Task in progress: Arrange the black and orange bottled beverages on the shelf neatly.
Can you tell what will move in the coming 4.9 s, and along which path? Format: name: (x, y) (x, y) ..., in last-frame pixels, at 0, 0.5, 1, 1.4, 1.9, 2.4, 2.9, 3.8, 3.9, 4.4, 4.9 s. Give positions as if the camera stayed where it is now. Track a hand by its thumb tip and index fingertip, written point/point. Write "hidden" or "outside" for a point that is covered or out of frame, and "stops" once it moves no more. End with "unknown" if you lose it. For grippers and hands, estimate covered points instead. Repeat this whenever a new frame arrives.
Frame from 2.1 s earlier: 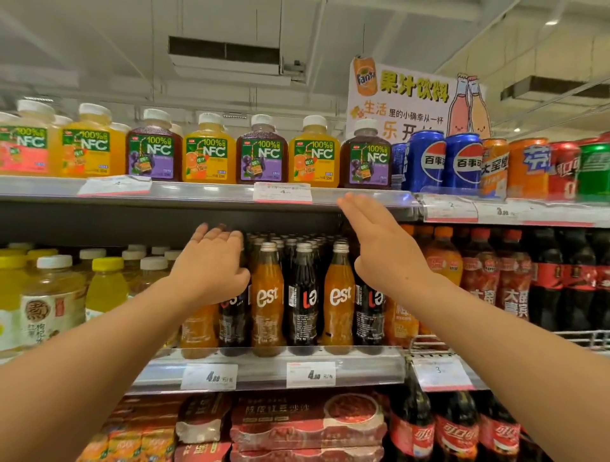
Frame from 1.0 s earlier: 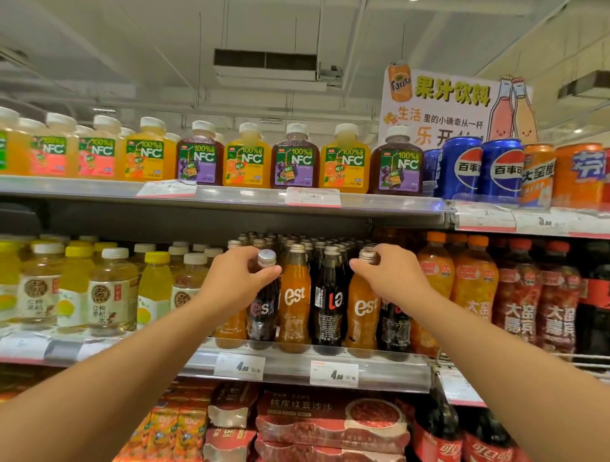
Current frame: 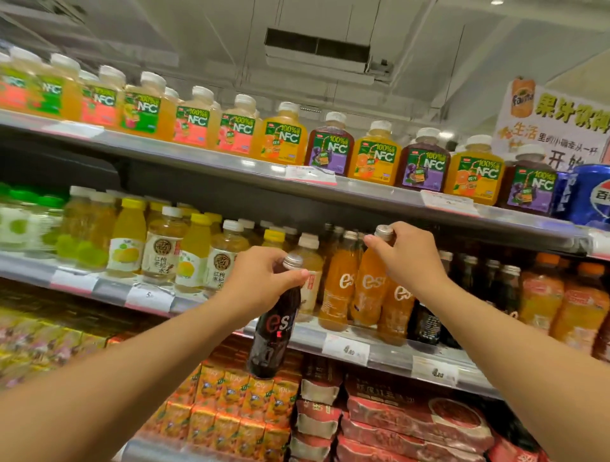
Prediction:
black est cola bottle: (275, 322) (281, 328) (300, 331) (389, 363) (505, 323) (492, 300) (470, 309) stops
orange est soda bottle: (372, 279) (370, 288) (372, 296) stops
left hand: (311, 268)/(291, 280) (310, 274)/(297, 286) (329, 277)/(317, 289) (418, 321)/(419, 325) (515, 281)/(504, 239) (409, 243)/(445, 196) (409, 245)/(445, 198) (408, 245)/(443, 198) (408, 246)/(443, 199) (408, 248)/(444, 199) (403, 238)/(445, 191)
right hand: (366, 234)/(377, 241) (370, 238)/(380, 251) (367, 241)/(385, 229) (403, 307)/(409, 338) (529, 264)/(537, 292) (499, 248)/(513, 269) (469, 258)/(484, 276) (447, 255)/(439, 245) (446, 257)/(440, 245) (445, 260)/(441, 243) (467, 220)/(460, 187)

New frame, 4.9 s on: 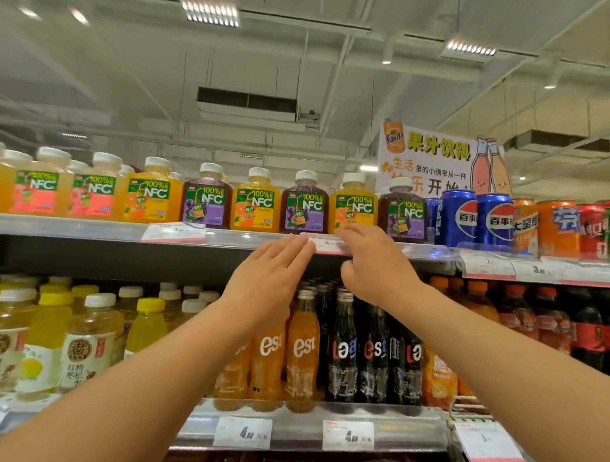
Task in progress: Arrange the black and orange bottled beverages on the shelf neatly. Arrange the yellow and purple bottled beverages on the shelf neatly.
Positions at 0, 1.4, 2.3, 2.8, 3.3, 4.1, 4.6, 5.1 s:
orange NFC juice bottle: (353, 207) (357, 207) (262, 269) (121, 223) (123, 207) (107, 208) (273, 207) (299, 219)
purple NFC grape juice bottle: (206, 200) (206, 200) (206, 200) (206, 200) (208, 196) (204, 182) (366, 193) (366, 207)
left hand: (289, 287)/(315, 232) (261, 287)/(286, 230) (250, 295)/(257, 250) (117, 239)/(136, 214) (116, 207)/(134, 209) (104, 212)/(128, 205) (275, 214)/(275, 205) (302, 218)/(294, 222)
right hand: (345, 259)/(335, 225) (346, 207)/(363, 186) (239, 271)/(269, 239) (172, 189)/(200, 189) (192, 193)/(219, 184) (194, 187)/(216, 156) (363, 197)/(372, 164) (364, 206)/(371, 186)

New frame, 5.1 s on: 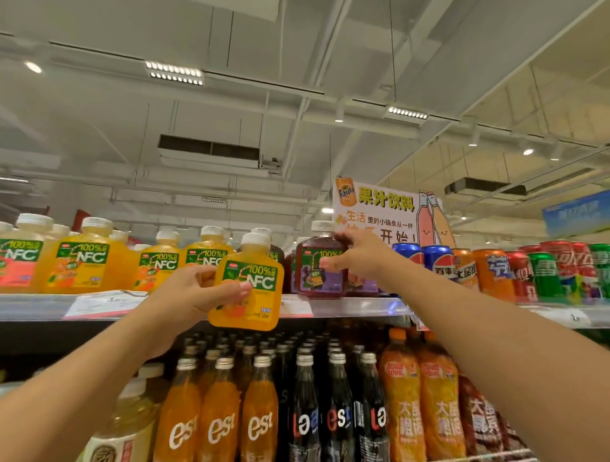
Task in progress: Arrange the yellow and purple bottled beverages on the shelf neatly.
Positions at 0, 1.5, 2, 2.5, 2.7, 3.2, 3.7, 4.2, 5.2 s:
orange NFC juice bottle: (248, 287) (208, 295) (121, 244) (150, 258) (154, 259) (151, 258) stops
purple NFC grape juice bottle: (320, 264) (308, 259) stops
left hand: (251, 286)/(245, 288) (211, 307)/(213, 281) outside/(16, 300) outside/(4, 327) outside/(8, 326) outside/(10, 326) outside/(8, 317) outside/(13, 297) outside
right hand: (318, 264)/(325, 243) (200, 286)/(217, 270) (108, 230)/(130, 223) (138, 251)/(160, 246) (142, 250)/(164, 248) (133, 273)/(167, 215) (68, 300)/(84, 281) (90, 354)/(79, 290) (90, 365)/(86, 290)

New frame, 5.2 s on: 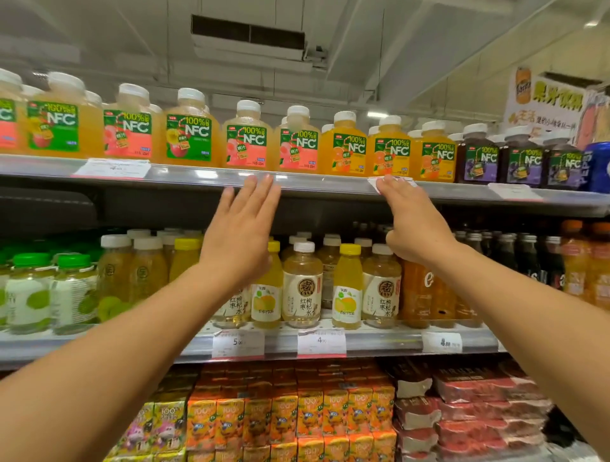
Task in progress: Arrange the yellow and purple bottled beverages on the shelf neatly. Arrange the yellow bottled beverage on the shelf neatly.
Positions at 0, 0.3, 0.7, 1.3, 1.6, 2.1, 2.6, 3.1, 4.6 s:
white-capped pale tea bottle: (232, 305) (232, 305) (232, 305) (232, 305) (235, 292) (235, 291) (221, 287) (108, 354) (170, 395)
yellow-capped lemon drink bottle: (348, 287) (348, 287) (348, 287) (348, 287) (348, 287) (347, 287) (339, 277) (228, 263) (217, 274)
left hand: (254, 241)/(274, 181) (246, 336)/(270, 290) (262, 290)/(273, 244) (245, 274)/(241, 238) (250, 253)/(239, 243) (255, 266)/(241, 245) (233, 255)/(218, 241) (137, 299)/(131, 294) (180, 351)/(202, 328)
right hand: (393, 228)/(380, 173) (388, 232)/(380, 177) (382, 236)/(381, 177) (388, 239)/(385, 179) (362, 263)/(357, 234) (332, 255)/(352, 236) (323, 254)/(333, 236) (218, 225)/(235, 217) (149, 333)/(178, 337)

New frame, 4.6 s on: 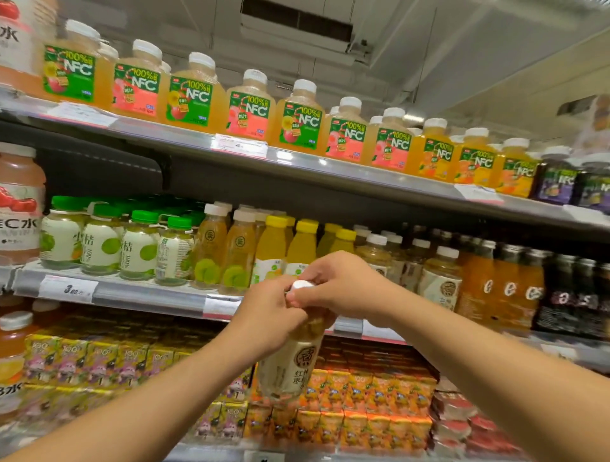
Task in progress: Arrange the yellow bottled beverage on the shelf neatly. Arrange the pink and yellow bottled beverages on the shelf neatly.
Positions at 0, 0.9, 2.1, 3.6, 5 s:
white-capped pale tea bottle: (293, 348) (444, 265) (407, 282) (389, 264) (389, 264)
left hand: (300, 313)/(311, 297) (427, 242)/(405, 191) (364, 226)/(396, 173) (254, 203)/(267, 142) (138, 86)/(143, 48)
right hand: (283, 294)/(298, 301) (447, 222)/(444, 205) (405, 245)/(409, 234) (310, 183)/(317, 131) (288, 194)/(301, 145)

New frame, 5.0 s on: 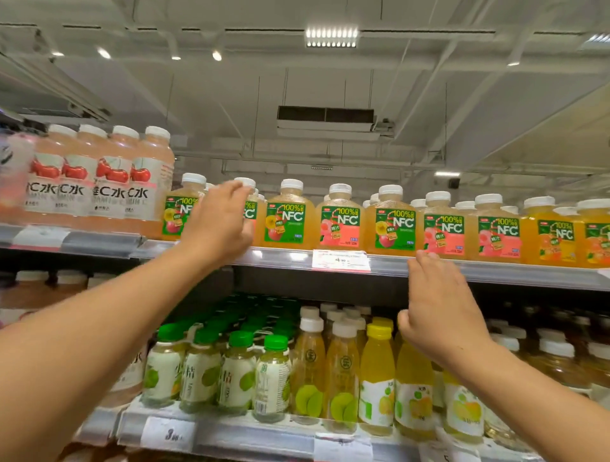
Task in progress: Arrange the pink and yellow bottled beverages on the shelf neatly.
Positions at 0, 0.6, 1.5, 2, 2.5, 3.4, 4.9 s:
pink-label NFC juice bottle: (243, 211) (237, 216) (318, 273) (315, 306) (297, 303) (177, 330) (151, 313)
green-label yellow NFC juice bottle: (392, 224) (392, 224) (392, 224) (392, 224) (392, 224) (255, 212) (236, 214)
left hand: (243, 219)/(246, 186) (251, 185)/(239, 170) (344, 229)/(335, 210) (344, 260)/(334, 242) (322, 257)/(314, 238) (195, 281)/(189, 264) (161, 264)/(155, 246)
right hand: (397, 305)/(402, 250) (346, 314)/(343, 254) (474, 334)/(459, 270) (411, 208)/(414, 191) (379, 221)/(402, 215) (232, 211)/(264, 185) (220, 230)/(249, 189)

